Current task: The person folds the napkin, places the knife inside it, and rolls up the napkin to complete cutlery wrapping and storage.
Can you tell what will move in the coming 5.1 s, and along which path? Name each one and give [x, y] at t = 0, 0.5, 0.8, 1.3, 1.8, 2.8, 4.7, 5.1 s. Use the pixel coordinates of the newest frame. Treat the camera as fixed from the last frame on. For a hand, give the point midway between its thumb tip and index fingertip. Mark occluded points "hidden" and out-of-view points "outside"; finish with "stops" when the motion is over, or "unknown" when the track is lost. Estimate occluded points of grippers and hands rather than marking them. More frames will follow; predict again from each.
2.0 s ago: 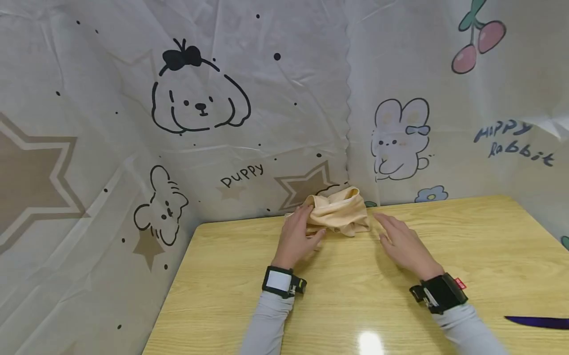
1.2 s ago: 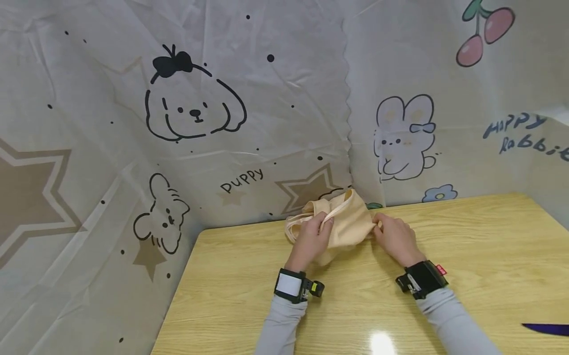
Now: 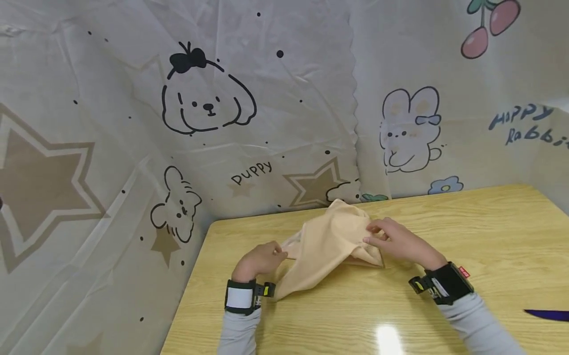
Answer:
peach satin napkin: [331, 244] [337, 246] [343, 245] [346, 238] [365, 252] [344, 263] [355, 260] [355, 257]
right hand: [356, 229] [352, 229] [364, 215] [370, 208] [412, 234] [404, 213] [409, 235] [435, 230]

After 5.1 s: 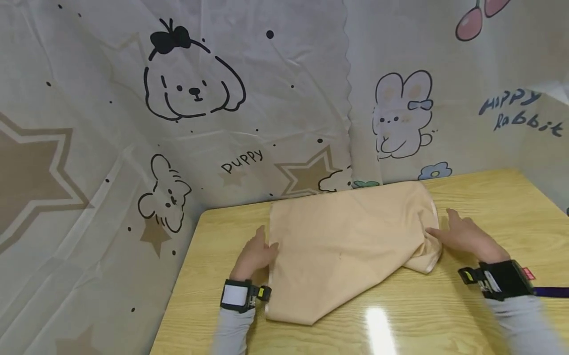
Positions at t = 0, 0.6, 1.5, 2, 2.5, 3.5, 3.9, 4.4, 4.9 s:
peach satin napkin: [347, 245] [344, 249] [363, 270] [364, 269] [370, 281] stops
left hand: [265, 235] [266, 286] [251, 298] [254, 314] [252, 332] [270, 305] [261, 249] [244, 240] [232, 236]
right hand: [424, 216] [414, 239] [465, 268] [469, 285] [475, 304] [456, 312] outside outside outside

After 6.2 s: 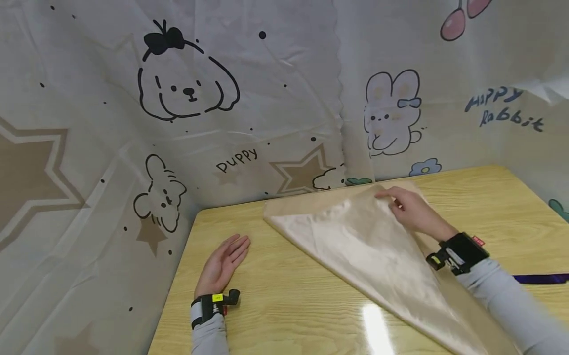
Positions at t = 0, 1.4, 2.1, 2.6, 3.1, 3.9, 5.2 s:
peach satin napkin: [378, 248] [393, 240] [393, 241] [385, 242] [388, 241] [343, 256] [335, 267]
left hand: [230, 235] [230, 236] [263, 221] [270, 191] [269, 202] [212, 264] [202, 298]
right hand: [373, 200] [400, 190] [433, 233] unknown

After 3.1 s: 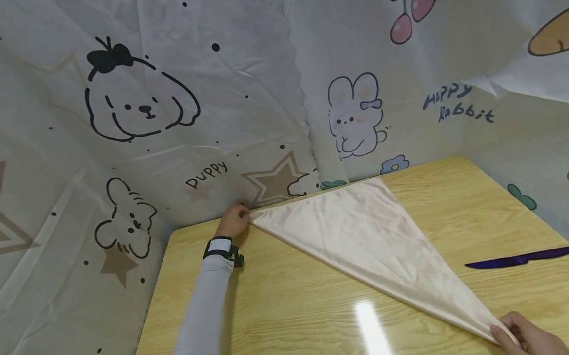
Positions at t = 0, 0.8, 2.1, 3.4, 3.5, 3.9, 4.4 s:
peach satin napkin: [365, 242] [321, 262] [315, 273] [312, 277] stops
purple knife: [520, 259] [520, 259] [520, 259] [520, 259] [520, 259] [518, 261] [482, 257]
left hand: [245, 213] [187, 286] [179, 323] [177, 317] stops
right hand: [479, 322] [445, 278] [451, 275] [474, 266] [495, 256] [509, 250] [479, 251]

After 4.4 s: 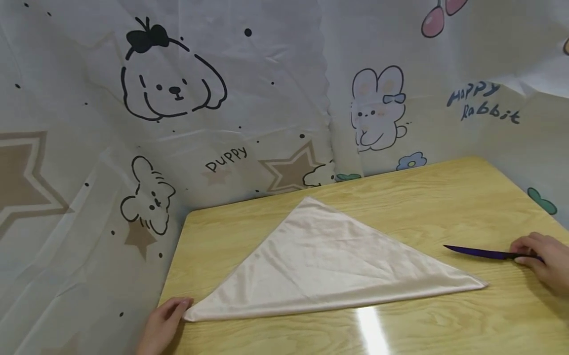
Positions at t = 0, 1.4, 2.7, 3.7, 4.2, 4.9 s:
peach satin napkin: [325, 266] [325, 266] [325, 264] [334, 262] [335, 260] [338, 259]
purple knife: [500, 255] [317, 300] stops
left hand: [188, 293] [187, 291] [184, 306] [299, 265] [361, 289] [324, 258]
right hand: [496, 252] [322, 295] [452, 273] [455, 277] stops

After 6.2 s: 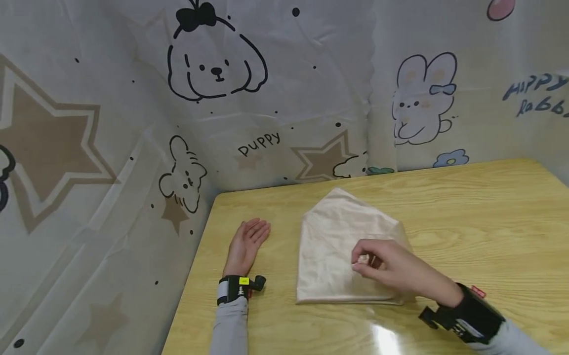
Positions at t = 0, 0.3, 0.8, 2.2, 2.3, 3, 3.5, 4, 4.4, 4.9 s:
peach satin napkin: [349, 251] [344, 249] [346, 250] [346, 244] [347, 242] [347, 242] [347, 241] [347, 241] [348, 238] [347, 234]
left hand: [248, 218] [251, 219] [263, 221] [312, 278] [313, 274] [316, 267] [329, 276] [327, 273] [329, 270] [330, 263]
right hand: [346, 264] [302, 281] [305, 289] [370, 274] [367, 271] [363, 279] [358, 279] [358, 275] [362, 270] [366, 262]

